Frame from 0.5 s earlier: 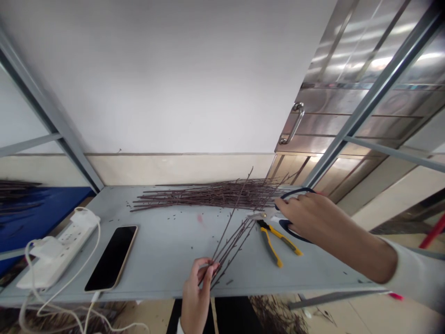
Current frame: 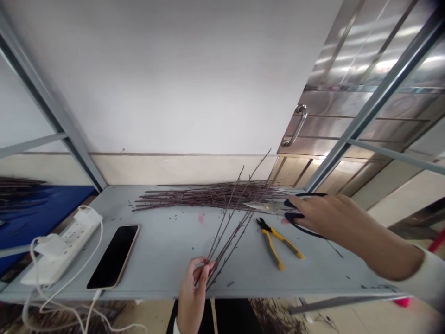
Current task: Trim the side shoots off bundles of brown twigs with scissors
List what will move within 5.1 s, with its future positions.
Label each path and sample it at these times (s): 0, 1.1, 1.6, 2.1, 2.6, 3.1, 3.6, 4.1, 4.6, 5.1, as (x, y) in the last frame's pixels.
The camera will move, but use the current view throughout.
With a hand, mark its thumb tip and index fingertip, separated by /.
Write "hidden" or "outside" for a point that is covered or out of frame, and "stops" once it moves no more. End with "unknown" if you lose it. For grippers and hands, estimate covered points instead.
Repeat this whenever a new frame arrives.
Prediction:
small bunch of brown twigs: (231, 232) (234, 227) (221, 214) (224, 213) (223, 213) (224, 216) (227, 218) (230, 217) (229, 215) (223, 217)
scissors with dark blue handles: (282, 209) (285, 235) (283, 247) (260, 248) (257, 248) (252, 238) (256, 236) (270, 230) (287, 238) (273, 219)
left hand: (206, 264)/(207, 263) (204, 264)/(203, 262) (201, 248)/(198, 247) (204, 246)/(201, 245) (204, 246)/(200, 245) (207, 252)/(204, 251) (208, 254)/(205, 254) (208, 255)/(204, 254) (207, 256)/(203, 256) (206, 258)/(201, 257)
right hand: (290, 211)/(295, 208) (295, 233)/(298, 234) (278, 259)/(285, 243) (263, 252)/(264, 241) (260, 251)/(261, 239) (253, 241)/(257, 232) (268, 239)/(263, 237) (271, 234)/(281, 235) (290, 240)/(287, 236) (271, 224)/(279, 218)

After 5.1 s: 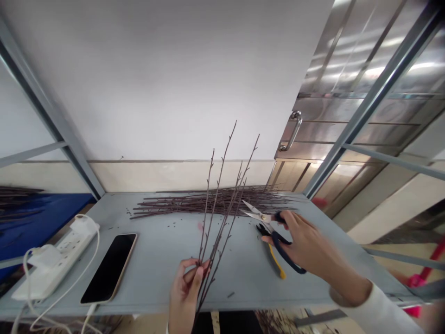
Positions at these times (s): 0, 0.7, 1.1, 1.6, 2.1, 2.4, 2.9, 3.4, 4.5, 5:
small bunch of brown twigs: (222, 225) (222, 225) (222, 224) (220, 221) (221, 221) (221, 219) (226, 216) (226, 219) (229, 221) (232, 215)
scissors with dark blue handles: (272, 225) (262, 219) (273, 217) (244, 249) (244, 239) (246, 238) (244, 240) (248, 267) (262, 256) (301, 261)
left hand: (205, 268)/(200, 267) (202, 273)/(198, 271) (200, 271)/(197, 269) (205, 256)/(204, 255) (214, 268)/(211, 257) (209, 267)/(212, 267) (214, 262)/(216, 262) (212, 267)/(216, 268) (213, 274)/(217, 276) (214, 276)/(217, 271)
right hand: (270, 231)/(277, 224) (263, 226)/(271, 218) (270, 224)/(284, 229) (226, 258)/(232, 258) (225, 243)/(234, 247) (225, 241)/(236, 246) (234, 242)/(242, 253) (246, 276)/(252, 263) (263, 267)/(269, 259) (294, 264)/(306, 278)

